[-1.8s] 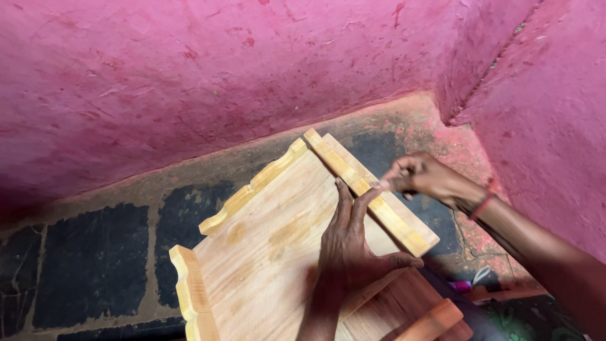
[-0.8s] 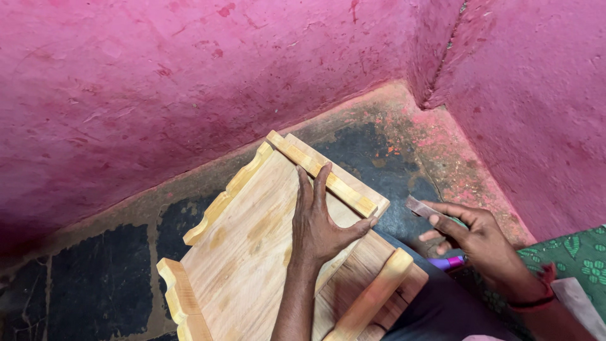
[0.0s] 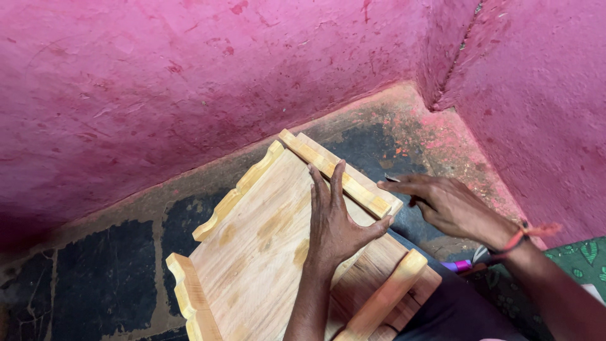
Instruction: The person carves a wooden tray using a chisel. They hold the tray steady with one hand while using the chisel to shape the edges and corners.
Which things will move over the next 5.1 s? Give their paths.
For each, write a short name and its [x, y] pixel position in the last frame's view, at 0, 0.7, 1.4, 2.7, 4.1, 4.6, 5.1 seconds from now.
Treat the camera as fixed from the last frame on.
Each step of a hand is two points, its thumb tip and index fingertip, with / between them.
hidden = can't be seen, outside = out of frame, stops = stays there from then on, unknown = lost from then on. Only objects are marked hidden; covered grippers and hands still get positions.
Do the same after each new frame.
light wooden tray with scalloped rails: [279, 254] [284, 246] [282, 247] [282, 243] [287, 241] stops
small flat sandpaper-like scraper: [392, 179] [318, 140] [338, 151] [322, 143] stops
left hand: [393, 223]/[336, 159] [380, 226]/[310, 162] [377, 220]/[309, 162] [382, 234]/[315, 173] [385, 228]/[319, 171] [388, 231]/[321, 173] [387, 235]/[320, 175]
right hand: [422, 203]/[378, 180] [357, 146]/[321, 138] [368, 157]/[335, 146] [342, 154]/[326, 144] [348, 155]/[332, 143] [351, 155]/[325, 144] [347, 156]/[326, 145]

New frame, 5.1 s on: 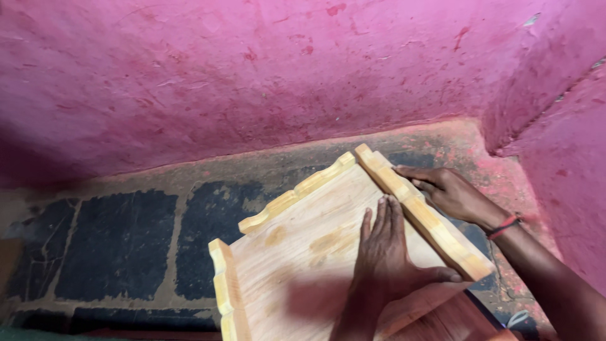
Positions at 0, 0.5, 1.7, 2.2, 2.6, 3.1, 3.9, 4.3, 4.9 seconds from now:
small flat sandpaper-like scraper: [395, 169] [392, 168] [398, 167] [378, 158] [382, 158] [400, 174] [404, 173] [373, 148] [427, 198]
right hand: [418, 184]/[396, 167] [413, 184]/[395, 168] [426, 187]/[401, 171] [400, 171]/[383, 158] [404, 171]/[386, 159] [423, 189]/[402, 175] [427, 188]/[404, 175] [393, 161]/[378, 149] [461, 223]/[435, 202]

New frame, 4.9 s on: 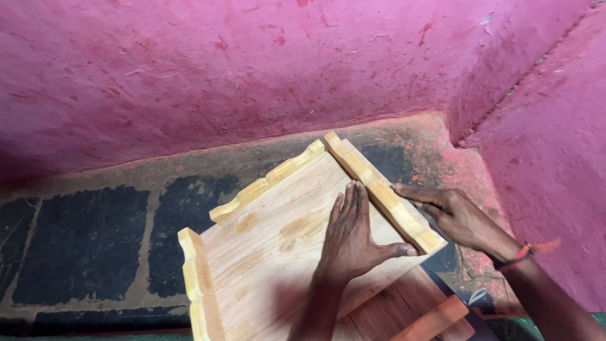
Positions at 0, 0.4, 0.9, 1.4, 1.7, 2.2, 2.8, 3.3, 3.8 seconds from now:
small flat sandpaper-like scraper: [393, 187] [445, 241] [380, 174] [437, 232] [380, 172] [349, 146] [447, 238] [366, 158] [357, 150]
right hand: [423, 209]/[400, 190] [484, 270]/[449, 238] [411, 187]/[383, 176] [482, 258]/[439, 229] [413, 184]/[383, 174] [376, 153]/[355, 145] [506, 268]/[454, 236] [401, 167]/[369, 159] [391, 161]/[360, 151]

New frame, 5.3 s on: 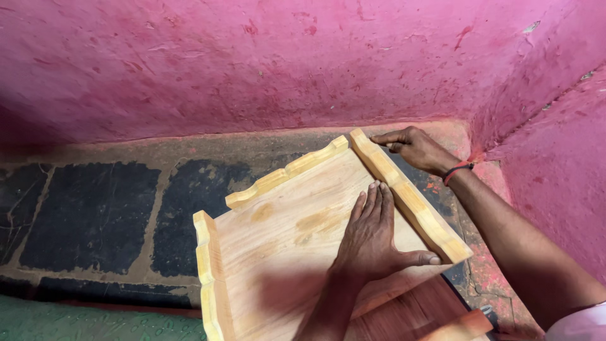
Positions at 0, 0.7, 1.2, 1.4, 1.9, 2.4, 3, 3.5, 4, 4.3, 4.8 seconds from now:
small flat sandpaper-like scraper: [372, 138] [448, 229] [421, 194] [425, 198] [418, 187] [457, 235] [373, 140] [433, 207] [410, 180] [371, 137] [411, 184]
right hand: [396, 152]/[371, 139] [496, 259]/[456, 232] [464, 213]/[424, 195] [464, 218]/[431, 198] [453, 208]/[422, 189] [500, 262]/[460, 235] [393, 148]/[376, 141] [476, 234]/[440, 211] [438, 198]/[412, 181] [395, 150]/[373, 138] [441, 205]/[416, 186]

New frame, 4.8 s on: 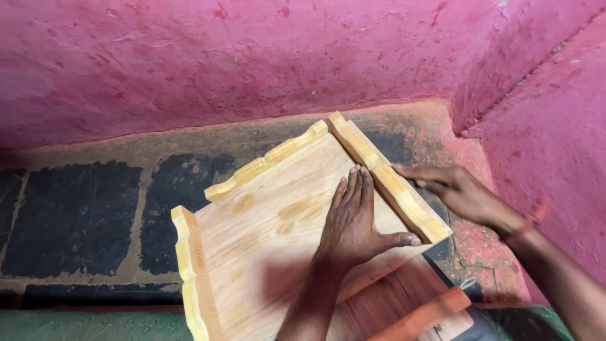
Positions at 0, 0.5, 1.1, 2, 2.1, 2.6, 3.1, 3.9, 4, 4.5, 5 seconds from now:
light wooden tray with scalloped rails: [305, 227] [306, 225] [308, 229] [308, 226] [309, 225] [305, 225] [310, 225] [315, 231] [312, 234] [324, 240] [330, 235]
small flat sandpaper-like scraper: [394, 167] [433, 205] [428, 197] [356, 122] [366, 130] [438, 219] [354, 120] hidden hidden hidden [388, 160]
left hand: [417, 245]/[360, 169] [418, 244]/[362, 167] [420, 240]/[360, 167] [418, 245]/[363, 169] [420, 242]/[363, 169] [417, 248]/[361, 170] [417, 248]/[364, 170] [419, 215]/[366, 164] [412, 197]/[368, 163] [407, 193]/[366, 158] [408, 190]/[372, 154]
right hand: [424, 186]/[399, 168] [479, 231]/[438, 208] [469, 219]/[432, 198] [378, 135]/[360, 124] [388, 143]/[368, 132] [481, 243]/[442, 216] [382, 128]/[354, 122] [414, 186]/[397, 190] [412, 199]/[397, 198] [407, 179]/[383, 184] [393, 163]/[383, 157]

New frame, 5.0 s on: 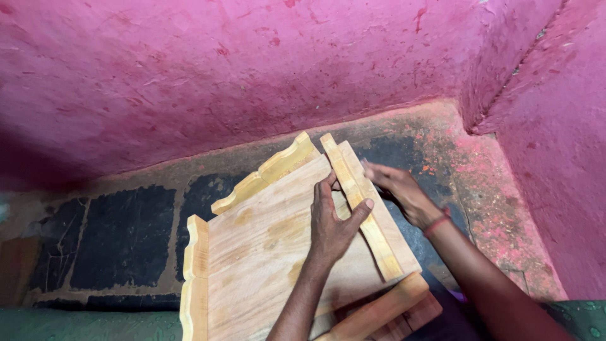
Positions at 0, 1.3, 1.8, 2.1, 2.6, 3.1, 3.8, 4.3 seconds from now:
small flat sandpaper-like scraper: [365, 170] [398, 229] [375, 191] [409, 236] [403, 235] [366, 177] [359, 166] [364, 161]
left hand: [371, 201]/[337, 169] [385, 227]/[334, 181] [386, 222]/[339, 180] [387, 223]/[342, 178] [382, 223]/[337, 179] [383, 225]/[342, 178] [383, 229]/[341, 181] [390, 231]/[351, 177]
right hand: [367, 174]/[364, 167] [396, 226]/[406, 239] [378, 189]/[385, 200] [407, 234]/[415, 245] [400, 231]/[407, 242] [367, 173]/[373, 183] [361, 163]/[366, 176] [366, 160]/[372, 172]

